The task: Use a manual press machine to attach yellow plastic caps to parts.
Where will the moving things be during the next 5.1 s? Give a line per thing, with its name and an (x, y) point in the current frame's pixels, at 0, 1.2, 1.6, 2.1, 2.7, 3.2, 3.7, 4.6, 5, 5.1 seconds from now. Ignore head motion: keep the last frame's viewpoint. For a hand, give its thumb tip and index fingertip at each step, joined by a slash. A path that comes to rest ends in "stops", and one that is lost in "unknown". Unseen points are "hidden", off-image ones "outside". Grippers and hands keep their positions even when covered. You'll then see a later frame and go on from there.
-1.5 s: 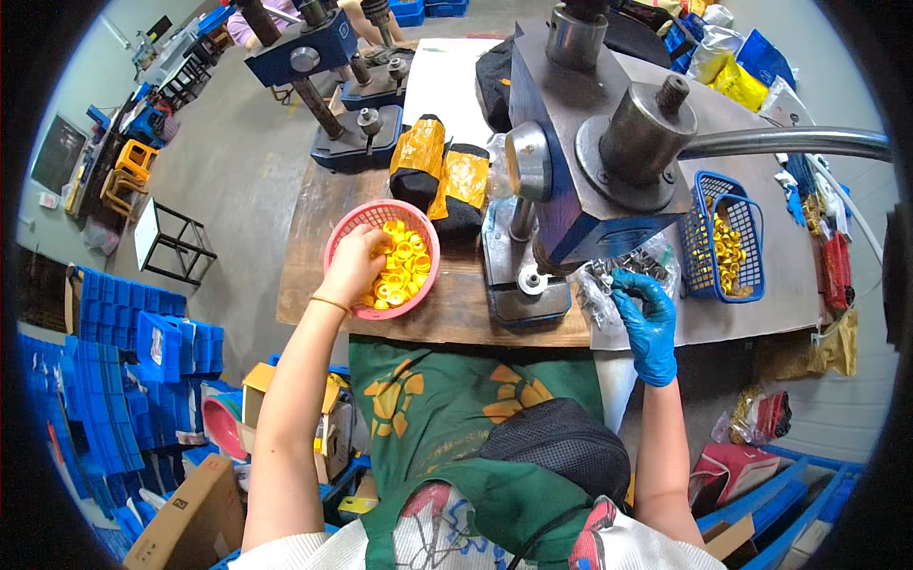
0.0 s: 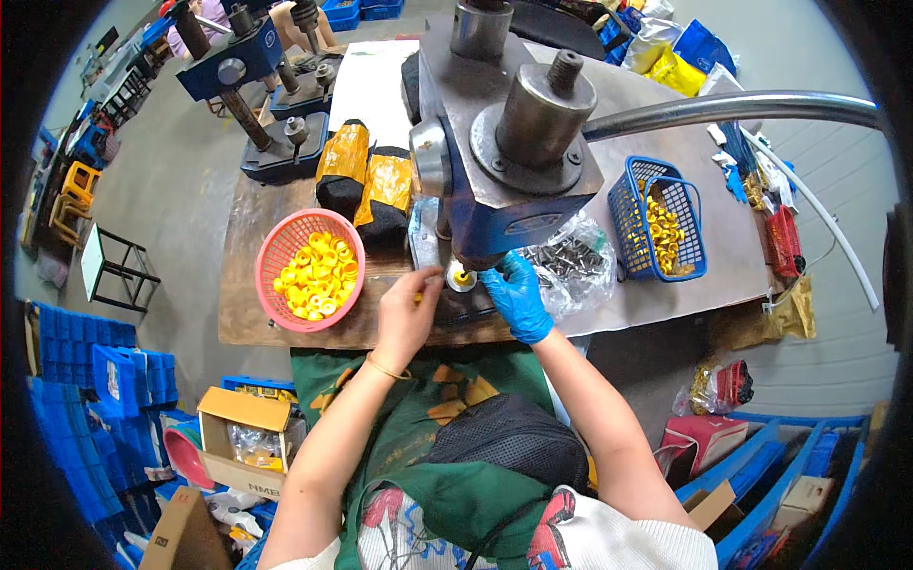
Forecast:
steel press lever with red knob: (742, 107) (615, 292) (757, 108) (757, 108) (757, 108) (757, 108) (728, 247) (756, 102) stops
handful of yellow plastic caps: (419, 296) (436, 309) (434, 314) (434, 281) (426, 279) (426, 293) (451, 294) (411, 286) (417, 292) (419, 293)
metal part with yellow cap: (474, 275) (462, 282) (462, 282) (467, 276) (469, 275) (466, 275) (469, 275) (463, 275) (660, 197) (674, 196)
left hand: (432, 286)/(435, 269) (435, 290)/(445, 281) (438, 291)/(443, 282) (456, 278)/(445, 258) (453, 280)/(444, 259) (449, 297)/(439, 270) (460, 304)/(454, 269) (433, 279)/(432, 265) (465, 286)/(460, 272) (463, 291)/(459, 276)
right hand: (478, 267)/(480, 260) (608, 389)/(618, 305) (655, 222)/(639, 203) (481, 273)/(486, 251) (483, 288)/(493, 262) (470, 287)/(474, 272) (842, 372)/(840, 264) (457, 284)/(469, 270) (641, 201)/(648, 191) (660, 200)/(668, 190)

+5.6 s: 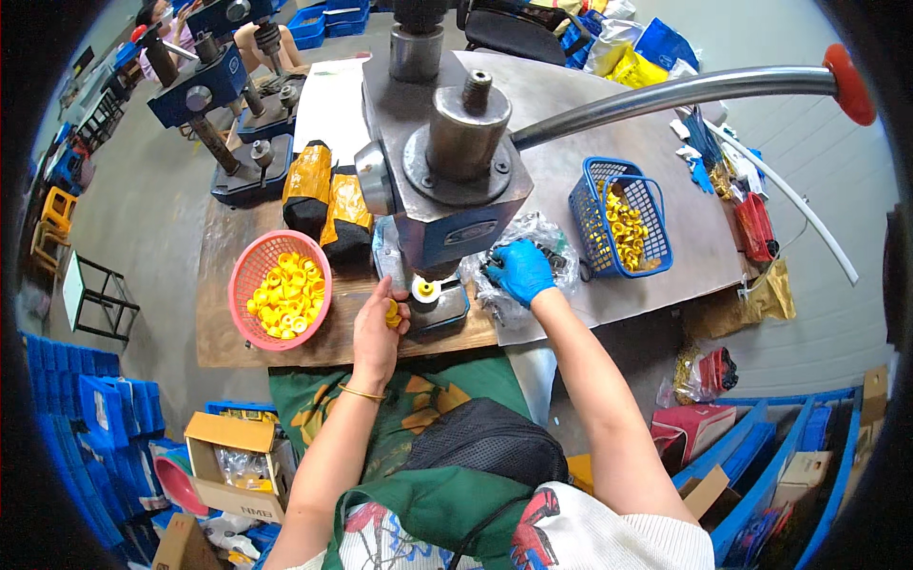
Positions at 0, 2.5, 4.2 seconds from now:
left hand: (387, 299)/(391, 277) (408, 303)/(406, 288) (395, 303)/(401, 289)
right hand: (488, 266)/(498, 262) (460, 288)/(457, 276) (634, 138)/(628, 98)

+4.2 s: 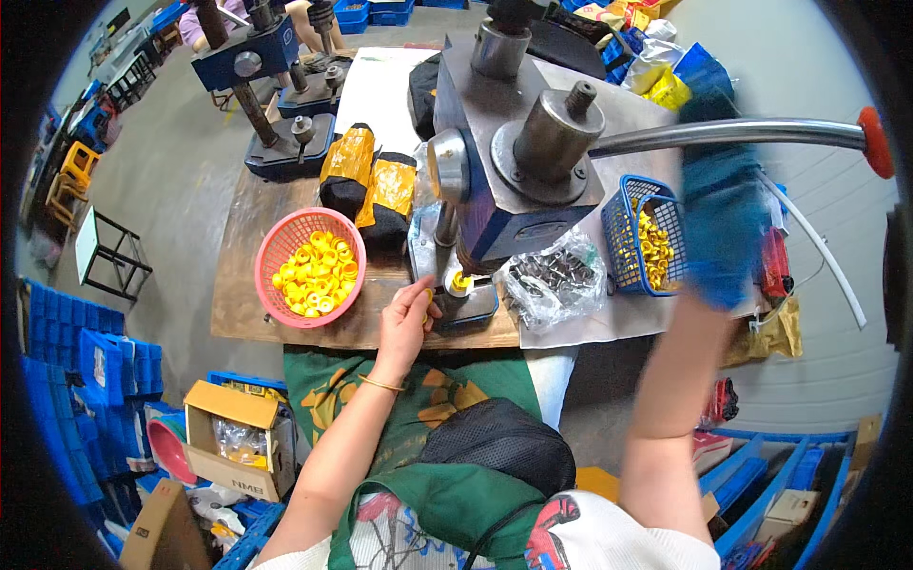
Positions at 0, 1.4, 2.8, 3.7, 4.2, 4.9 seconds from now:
steel press lever with red knob: (749, 131) (749, 131) (749, 131) (727, 220) (732, 234) (750, 131)
handful of yellow plastic caps: (428, 309) hidden (415, 304) (433, 299) (439, 291) hidden
metal part with yellow cap: hidden (509, 273) (463, 284) stops
left hand: (427, 294)/(434, 281) (448, 287)/(446, 271) (410, 289)/(419, 291) (442, 307)/(440, 291) (444, 298)/(442, 283) (453, 291)/(450, 278)
right hand: (680, 162)/(679, 123) (492, 269)/(501, 245) (483, 287)/(492, 279) (877, 288)/(853, 243) (852, 368)/(865, 333) (476, 286)/(487, 272)

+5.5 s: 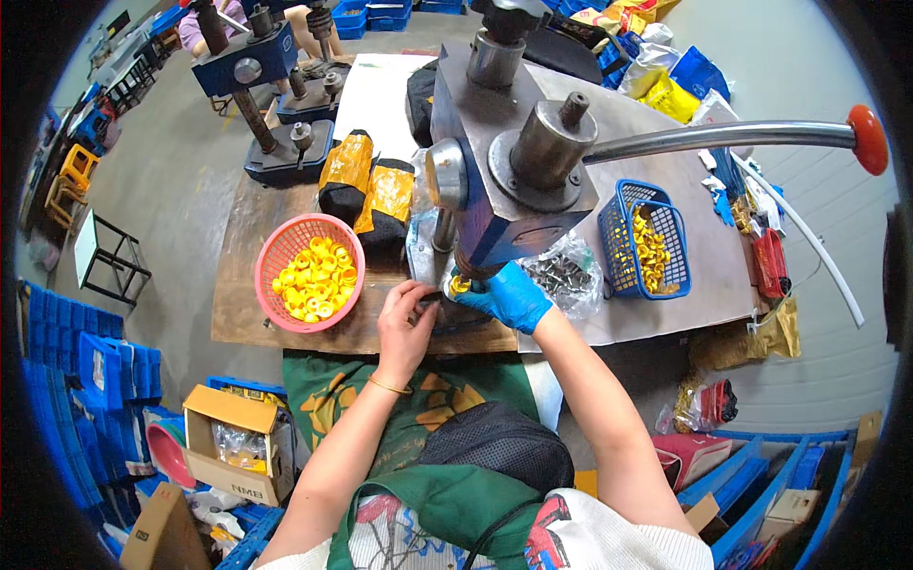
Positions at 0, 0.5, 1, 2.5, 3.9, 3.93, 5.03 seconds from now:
steel press lever with red knob: (742, 134) (711, 239) (734, 226) (726, 134) stops
handful of yellow plastic caps: hidden hidden hidden (313, 260) (403, 286) (417, 290) (443, 285)
metal part with yellow cap: hidden hidden hidden hidden (532, 267) (531, 267) (475, 290)
left hand: (432, 307)/(429, 288) (443, 313)/(450, 279) (418, 310)/(421, 282) (325, 270)/(318, 250) (414, 281)/(413, 272) (431, 288)/(428, 279) (459, 293)/(448, 278)
right hand: (459, 295)/(458, 275) (852, 351)/(842, 227) (843, 312)/(830, 229) (527, 276)/(531, 273) (538, 273)/(538, 261) (533, 277)/(534, 264) (484, 272)/(484, 268)

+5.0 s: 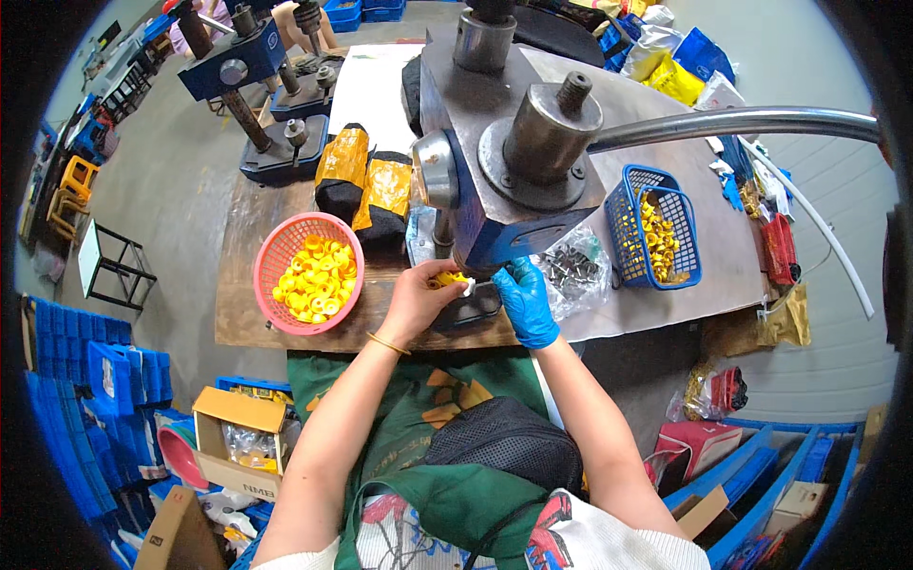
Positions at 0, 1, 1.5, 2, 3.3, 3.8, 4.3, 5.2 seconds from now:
steel press lever with red knob: (745, 121) (745, 121) (638, 298) (750, 119) (750, 119) (669, 295) (736, 110) (742, 112)
handful of yellow plastic caps: (447, 279) (405, 302) (415, 299) (420, 298) (417, 314) (419, 307) (411, 306) (442, 288)
metal part with yellow cap: (479, 285) (457, 286) (457, 286) (457, 286) (464, 282) (459, 283) (459, 283) hidden
left hand: (463, 287)/(452, 272) (400, 276)/(417, 273) (415, 273)/(429, 272) (411, 279)/(423, 274) (422, 287)/(426, 271) (420, 280)/(426, 274) (410, 284)/(420, 279) (456, 293)/(441, 285)
right hand: (489, 266)/(488, 261) (518, 263)/(518, 247) (671, 398)/(690, 303) (581, 226)/(570, 204) (477, 280)/(479, 258) (718, 405)/(741, 290) (612, 240)/(607, 223) (624, 233)/(627, 229)

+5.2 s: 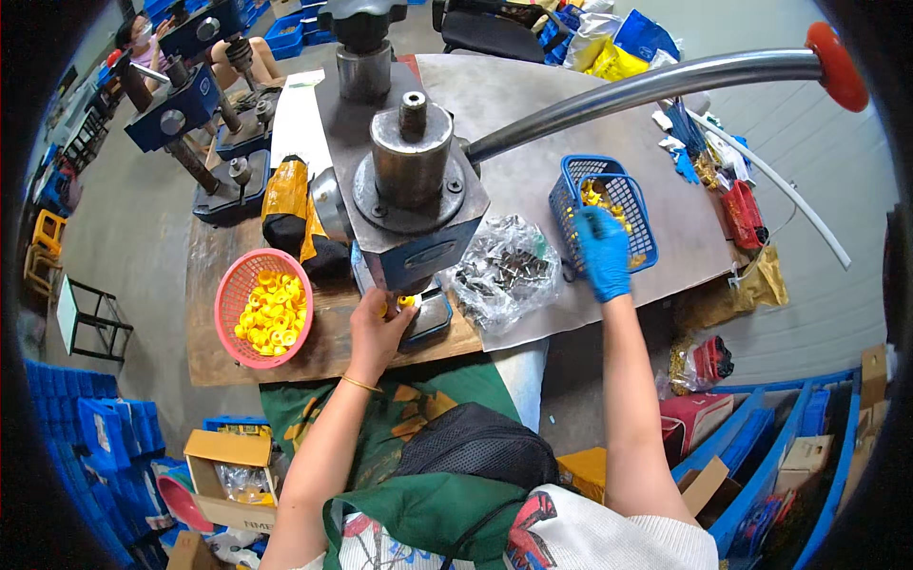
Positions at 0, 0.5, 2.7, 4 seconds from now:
handful of yellow plastic caps: (395, 305) (396, 303) (365, 316) (365, 320)
left hand: (410, 309)/(394, 303) (414, 307)/(400, 290) (384, 306)/(381, 292) (374, 318)/(379, 299)
right hand: (571, 226)/(576, 221) (486, 266)/(491, 264) (503, 267)/(487, 248) (452, 262)/(447, 239)

